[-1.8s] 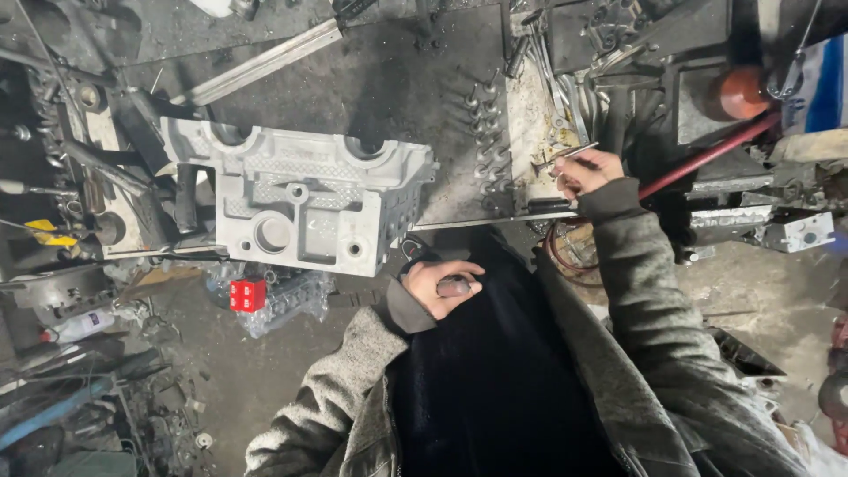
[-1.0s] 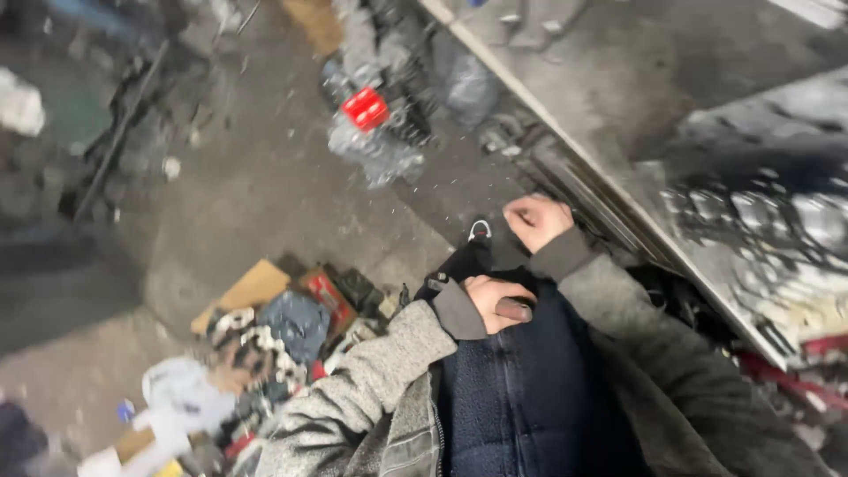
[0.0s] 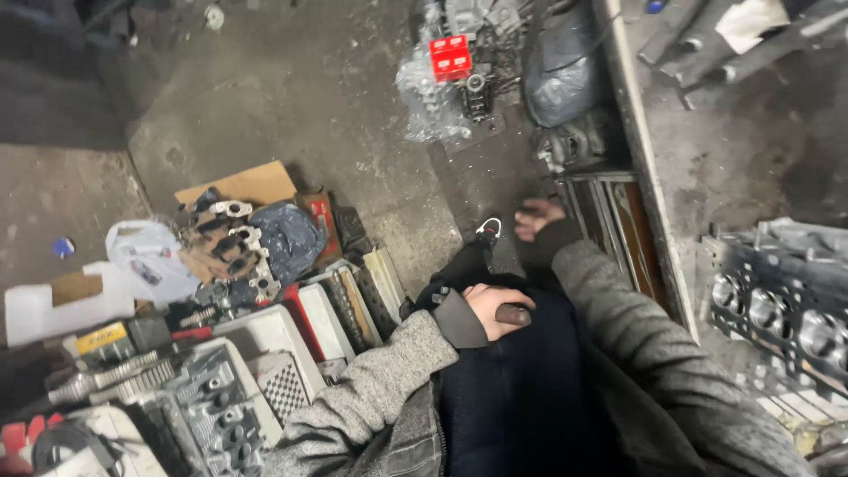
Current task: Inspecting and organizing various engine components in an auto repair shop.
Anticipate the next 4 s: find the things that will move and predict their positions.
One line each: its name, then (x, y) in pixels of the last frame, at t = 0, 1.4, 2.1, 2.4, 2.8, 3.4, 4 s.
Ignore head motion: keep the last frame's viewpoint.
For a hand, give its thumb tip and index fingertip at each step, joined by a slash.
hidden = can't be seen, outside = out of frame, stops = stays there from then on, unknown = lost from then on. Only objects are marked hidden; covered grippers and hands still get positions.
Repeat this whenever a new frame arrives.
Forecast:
ratchet wrench with dark red handle: (513, 314) (763, 433) (727, 427) (637, 368) (486, 332) (494, 329) (639, 382)
driver tool with round gray handle end: hidden outside outside (723, 394) (553, 246) hidden hidden
left hand: (525, 324)/(533, 308) (771, 444)/(790, 430) (742, 450)/(754, 432) (650, 389)/(664, 366) (506, 339)/(509, 314) (505, 339)/(513, 315) (646, 401)/(662, 387)
right hand: (517, 215)/(526, 201) outside outside (722, 401)/(731, 396) (549, 232)/(545, 231) (556, 281)/(561, 271) (655, 383)/(649, 375)

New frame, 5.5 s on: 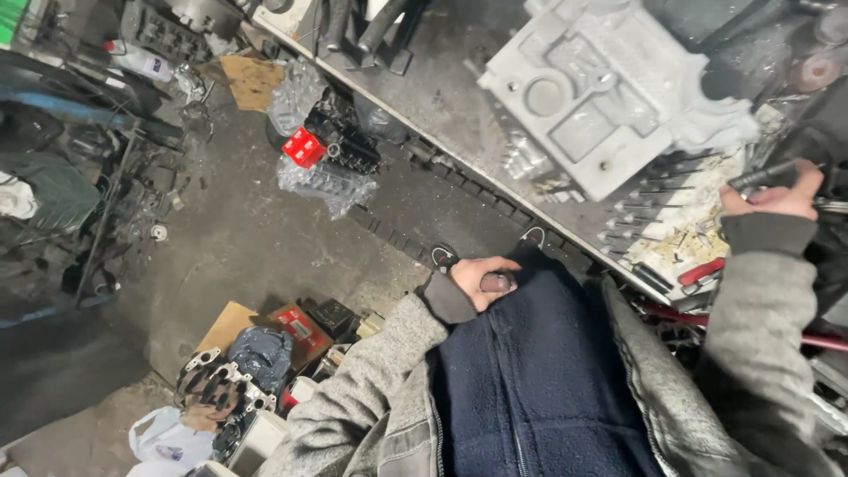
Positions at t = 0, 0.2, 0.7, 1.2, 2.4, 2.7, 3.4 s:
ratchet wrench with dark red handle: (497, 282) (462, 282) (357, 309) (324, 342) (278, 370) (306, 312) (471, 287)
deep steel socket: (765, 176) (586, 251) (373, 282) (302, 325) (254, 341) (291, 281) (514, 293)
left hand: (513, 292)/(517, 270) (481, 293)/(483, 272) (374, 302)/(372, 283) (330, 326)/(325, 316) (278, 349)/(268, 345) (327, 307)/(326, 295) (494, 304)/(507, 284)
right hand: (719, 197)/(786, 173) (579, 277)/(607, 223) (384, 313)/(368, 263) (322, 340)/(283, 310) (281, 351)/(227, 331) (313, 313)/(277, 269) (523, 303)/(529, 284)

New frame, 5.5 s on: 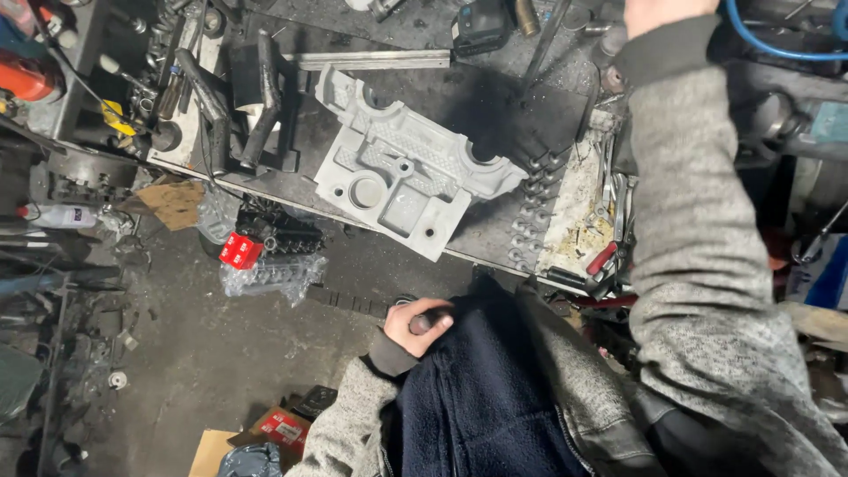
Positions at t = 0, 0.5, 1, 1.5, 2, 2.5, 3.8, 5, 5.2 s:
ratchet wrench with dark red handle: (425, 321) (411, 397) (296, 433) (165, 408) (55, 328) outside outside outside outside
left hand: (449, 320)/(449, 305) (437, 470)/(443, 395) outside (55, 476)/(79, 423) outside outside outside/(21, 229) (10, 215)/(40, 199) (7, 187)/(46, 171)

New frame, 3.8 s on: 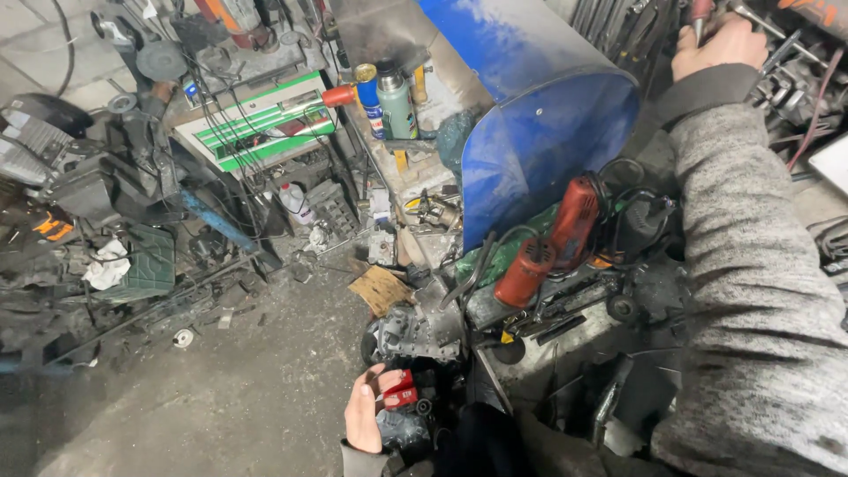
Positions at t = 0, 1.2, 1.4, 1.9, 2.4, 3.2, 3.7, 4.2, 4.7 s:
ratchet wrench with dark red handle: (698, 24) (685, 10) (689, 8) (703, 10) (701, 20) outside hidden hidden hidden
left hand: (359, 383)/(378, 365) (393, 364)/(409, 349) (422, 352)/(438, 338) (457, 339)/(470, 331) (472, 348)/(487, 338) (447, 353)/(471, 345) (427, 389)/(458, 382) (452, 473)/(468, 474) outside
right hand: (690, 37)/(706, 34) (675, 29)/(692, 35) (683, 26)/(697, 36) (698, 26)/(706, 42) (699, 32)/(690, 42) (662, 50)/(682, 58) (674, 250)/(674, 225) outside outside

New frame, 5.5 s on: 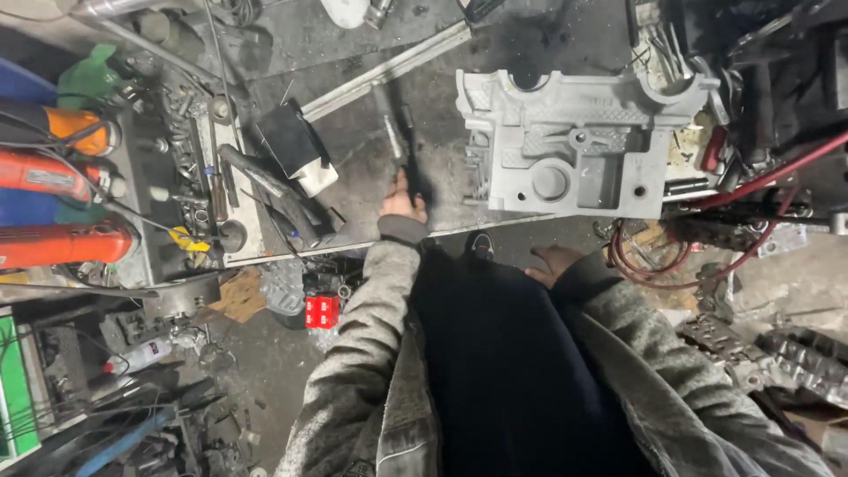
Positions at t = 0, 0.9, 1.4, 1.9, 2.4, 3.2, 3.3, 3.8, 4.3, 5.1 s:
bent dark metal cylinder head stand: (396, 139) (428, 106) (410, 133) (397, 162) (372, 166) (386, 178) stops
small black and red cardboard box: (295, 144) (295, 144) (295, 144) (295, 144) (295, 144) (285, 125) (303, 141) (343, 294) (372, 400) (409, 441)
left hand: (418, 198)/(398, 168) (449, 174)/(411, 138) (407, 204)/(384, 173) (411, 234)/(375, 211) (390, 214)/(365, 211) (274, 139)/(246, 119) (260, 156)/(246, 131) (242, 385)/(231, 342) outside outside
right hand: (528, 276)/(532, 254) (569, 104)/(607, 85) (558, 113)/(603, 92) (557, 112)/(592, 87) (559, 112)/(577, 88) (582, 145)/(581, 142) (490, 213)/(497, 171) (306, 321)/(276, 290) (337, 465)/(297, 444) outside

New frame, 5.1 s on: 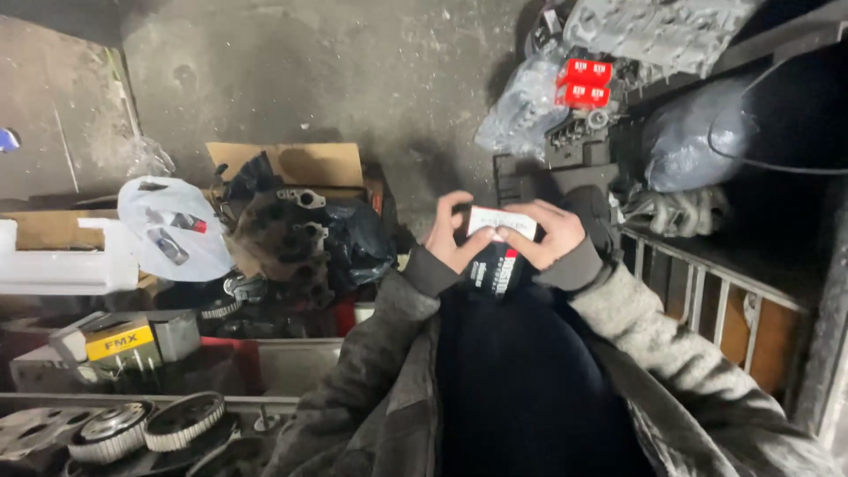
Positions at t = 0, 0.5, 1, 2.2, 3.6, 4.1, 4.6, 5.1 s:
small black and red cardboard box: (498, 249) (484, 213) (477, 134) (549, 36) (549, 36) (549, 36) (549, 36) hidden
left hand: (490, 236)/(484, 210) (500, 159)/(499, 136) (532, 7)/outside outside outside outside outside outside
right hand: (504, 242)/(505, 216) (519, 157)/(512, 144) (545, 7)/outside (487, 63)/(499, 68) (696, 228)/(720, 251) outside outside outside

